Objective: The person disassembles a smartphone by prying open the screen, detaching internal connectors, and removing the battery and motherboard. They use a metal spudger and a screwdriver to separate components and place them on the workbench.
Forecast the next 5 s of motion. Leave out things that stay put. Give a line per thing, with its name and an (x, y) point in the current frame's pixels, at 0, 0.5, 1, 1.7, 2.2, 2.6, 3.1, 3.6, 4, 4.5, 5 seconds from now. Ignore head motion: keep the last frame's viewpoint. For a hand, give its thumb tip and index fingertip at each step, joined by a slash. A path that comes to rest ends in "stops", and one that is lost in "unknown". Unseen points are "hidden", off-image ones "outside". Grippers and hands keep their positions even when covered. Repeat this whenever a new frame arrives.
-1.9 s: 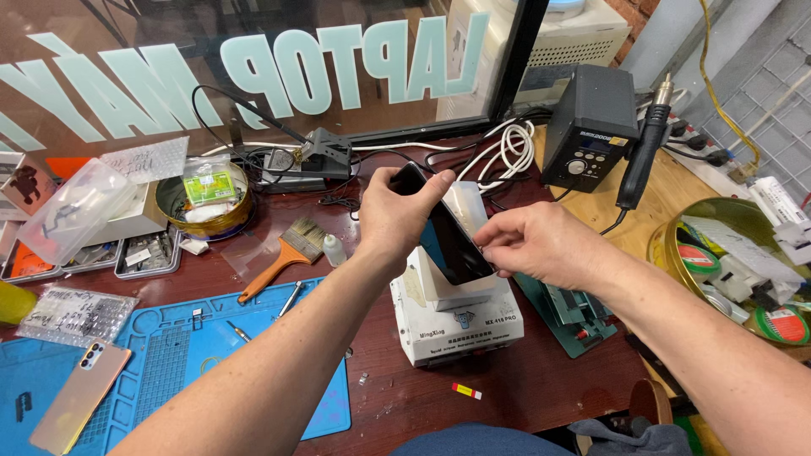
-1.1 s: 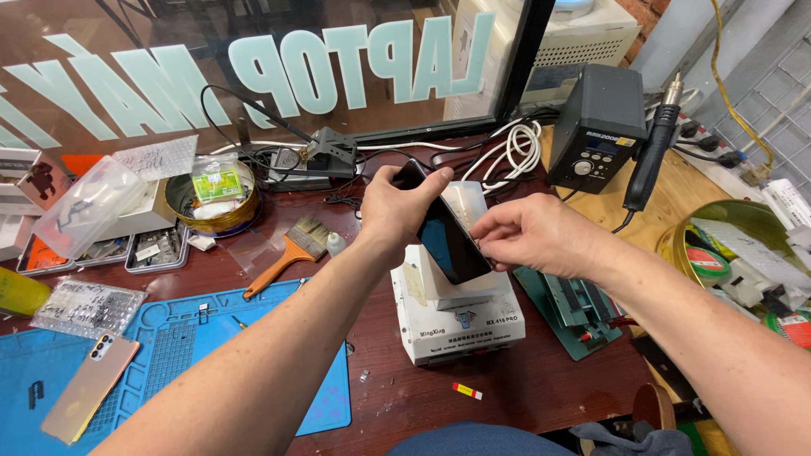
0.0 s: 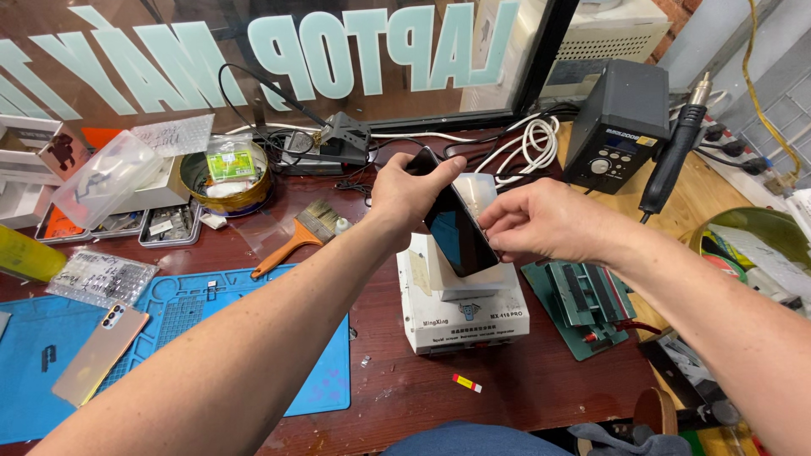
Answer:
black smartphone: (452, 218) (454, 219) (452, 215) (423, 227) (403, 239) (356, 284) (163, 363) outside outside outside outside
left hand: (460, 162)/(432, 172) (463, 163)/(431, 173) (394, 176)/(381, 191) (387, 204)/(361, 207) (399, 204)/(351, 195) (349, 254)/(306, 238) (147, 346)/(130, 302) outside outside outside outside
right hand: (490, 240)/(478, 231) (492, 242)/(485, 235) (489, 223)/(482, 222) (454, 240)/(455, 231) (437, 246)/(434, 252) (383, 316)/(394, 308) (193, 411)/(200, 384) outside outside outside outside

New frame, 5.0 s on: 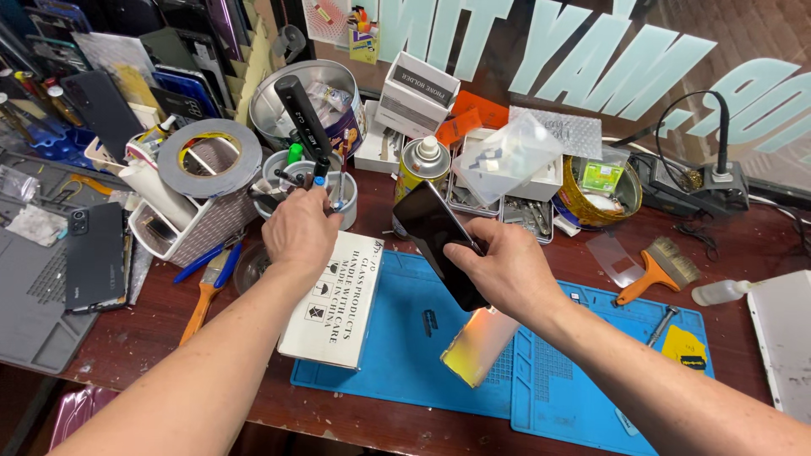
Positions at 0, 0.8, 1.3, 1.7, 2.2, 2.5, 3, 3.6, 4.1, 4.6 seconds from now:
black smartphone: (444, 246) (442, 246) (460, 233) (565, 255) outside outside outside outside outside outside
flat metal spudger: hidden hidden hidden (544, 245) outside outside outside outside outside outside
left hand: (339, 218)/(325, 206) (302, 221)/(304, 221) (325, 204)/(317, 205) (525, 174)/(518, 197) outside outside outside outside outside outside
right hand: (449, 250)/(453, 240) (445, 251)/(447, 244) (466, 236)/(464, 237) (579, 255)/(554, 250) outside outside outside outside outside outside

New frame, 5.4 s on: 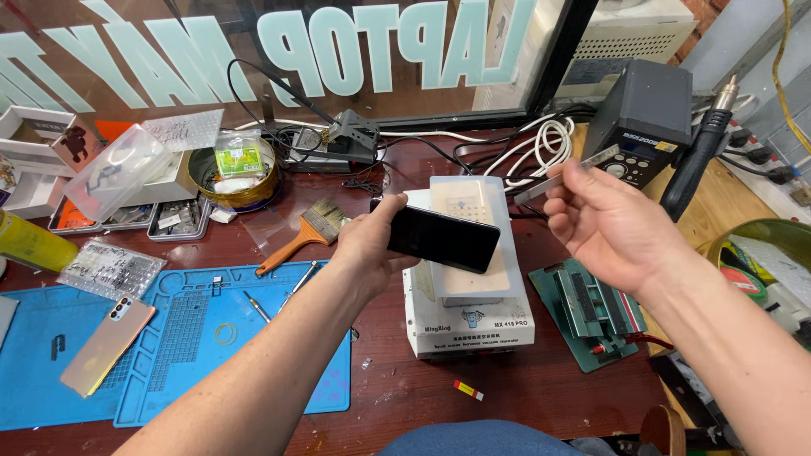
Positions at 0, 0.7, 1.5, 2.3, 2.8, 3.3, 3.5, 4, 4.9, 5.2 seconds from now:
black smartphone: (438, 237) (440, 237) (438, 236) (440, 236) (445, 232) (441, 234) (436, 232) (442, 228) (437, 224) (443, 203)
flat metal spudger: (566, 175) (534, 198) (532, 200) (495, 209) (486, 172) (482, 183) (476, 198) (477, 167) (454, 189) (522, 117)
left hand: (402, 196)/(408, 214) (401, 197)/(404, 216) (400, 196)/(402, 215) (404, 200)/(406, 216) (409, 197)/(408, 211) (409, 197)/(407, 211) (406, 196)/(405, 209) (412, 184)/(407, 202) (416, 178)/(416, 198) (445, 169)/(423, 177)
right hand: (570, 159)/(555, 170) (513, 207)/(508, 194) (508, 207)/(501, 206) (486, 211)/(483, 207) (462, 180)/(459, 180) (459, 193)/(455, 190) (452, 209)/(446, 205) (448, 180)/(448, 177) (436, 196)/(430, 186) (492, 122)/(497, 117)

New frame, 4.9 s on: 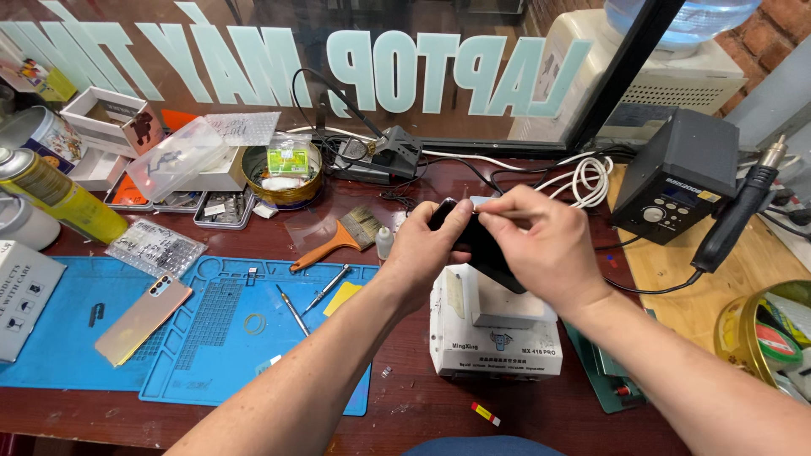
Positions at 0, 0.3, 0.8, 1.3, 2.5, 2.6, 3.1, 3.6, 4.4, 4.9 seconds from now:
black smartphone: (482, 244) (494, 225) (503, 221) (533, 215) (544, 225) (545, 225) (556, 211) (519, 264) (516, 266) (506, 259)
flat metal spudger: (507, 213) (592, 152) (570, 176) (629, 156) (636, 196) (636, 196) (620, 210) (595, 247) (551, 245) (564, 237)
left hand: (467, 199)/(462, 217) (501, 193)/(476, 198) (515, 190)/(485, 193) (558, 224)/(521, 178) (573, 223)/(557, 205) (576, 222)/(559, 205) (580, 236)/(555, 207) (519, 269)/(518, 240) (509, 259)/(496, 223) (511, 237)/(462, 202)
right hand: (488, 217)/(484, 207) (562, 154)/(566, 150) (532, 177)/(536, 174) (586, 156)/(586, 153) (599, 190)/(587, 181) (598, 191)/(585, 182) (605, 213)/(602, 194) (572, 248)/(557, 245) (537, 244)/(527, 239) (540, 238)/(530, 233)

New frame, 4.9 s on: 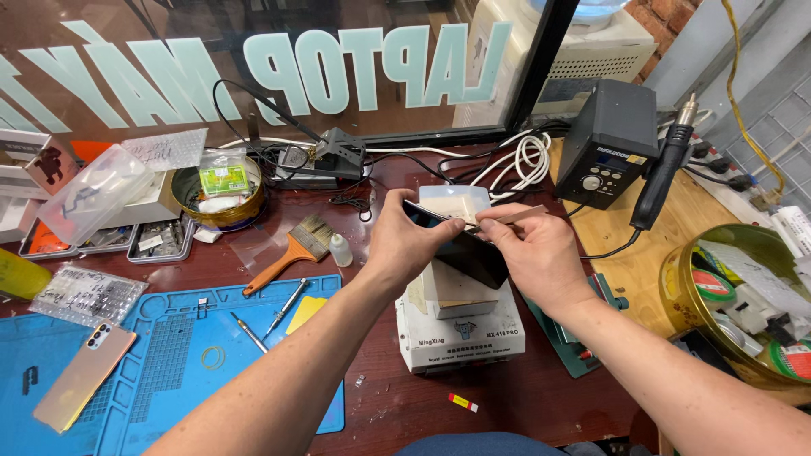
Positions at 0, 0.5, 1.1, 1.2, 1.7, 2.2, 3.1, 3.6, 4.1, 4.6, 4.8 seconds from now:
black smartphone: (459, 247) (457, 244) (455, 244) (454, 246) (454, 244) (455, 231) (441, 247) (450, 242) stops
phone midframe: hidden hidden hidden hidden hidden hidden (463, 207) (534, 188) (459, 195) (220, 298) (154, 332)
flat metal spudger: (507, 218) (462, 188) (455, 195) (452, 192) (437, 175) (524, 127) (478, 212) (570, 188) (498, 184) (247, 310) (252, 288)
left hand: (459, 226)/(409, 197) (460, 221)/(409, 202) (460, 214)/(411, 203) (456, 213)/(410, 202) (457, 219)/(413, 201) (449, 219)/(397, 184) (422, 244)/(399, 203) (442, 222)/(428, 209) (404, 181)/(422, 197) (193, 316)/(200, 311) (123, 342)/(128, 338)
right hand: (485, 223)/(476, 219) (440, 196)/(433, 190) (438, 202)/(431, 195) (429, 211)/(422, 197) (420, 190)/(415, 185) (492, 147)/(480, 134) (476, 232)/(476, 230) (565, 195)/(555, 200) (493, 197)/(482, 208) (258, 287)/(267, 296) (258, 297)/(264, 303)

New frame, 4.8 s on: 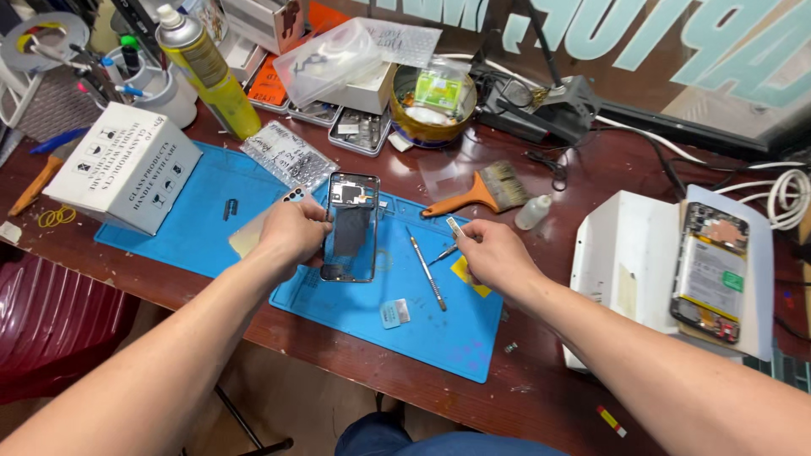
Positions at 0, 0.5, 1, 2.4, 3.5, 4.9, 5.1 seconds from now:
black smartphone: (711, 271) (711, 271) (711, 271) (688, 281) (693, 279) (695, 281) (700, 279)
phone midframe: (351, 228) (337, 241) (325, 246) stops
flat metal spudger: (456, 229) (438, 263) (452, 271) (551, 279) stops
silver precision screwdriver: (445, 255) (445, 255) (452, 243) (484, 256) stops
left hand: (330, 227)/(331, 224) (313, 240)/(316, 232) (434, 248)/(428, 242) (696, 302)/(653, 244) (674, 293)/(648, 267) (679, 289)/(646, 261) (686, 284)/(660, 267)
right hand: (459, 240)/(457, 247) (444, 261)/(455, 253) (459, 268)/(468, 262) (740, 266)/(741, 228) (734, 345)/(736, 347) (736, 349)/(736, 362) (734, 350)/(729, 359)

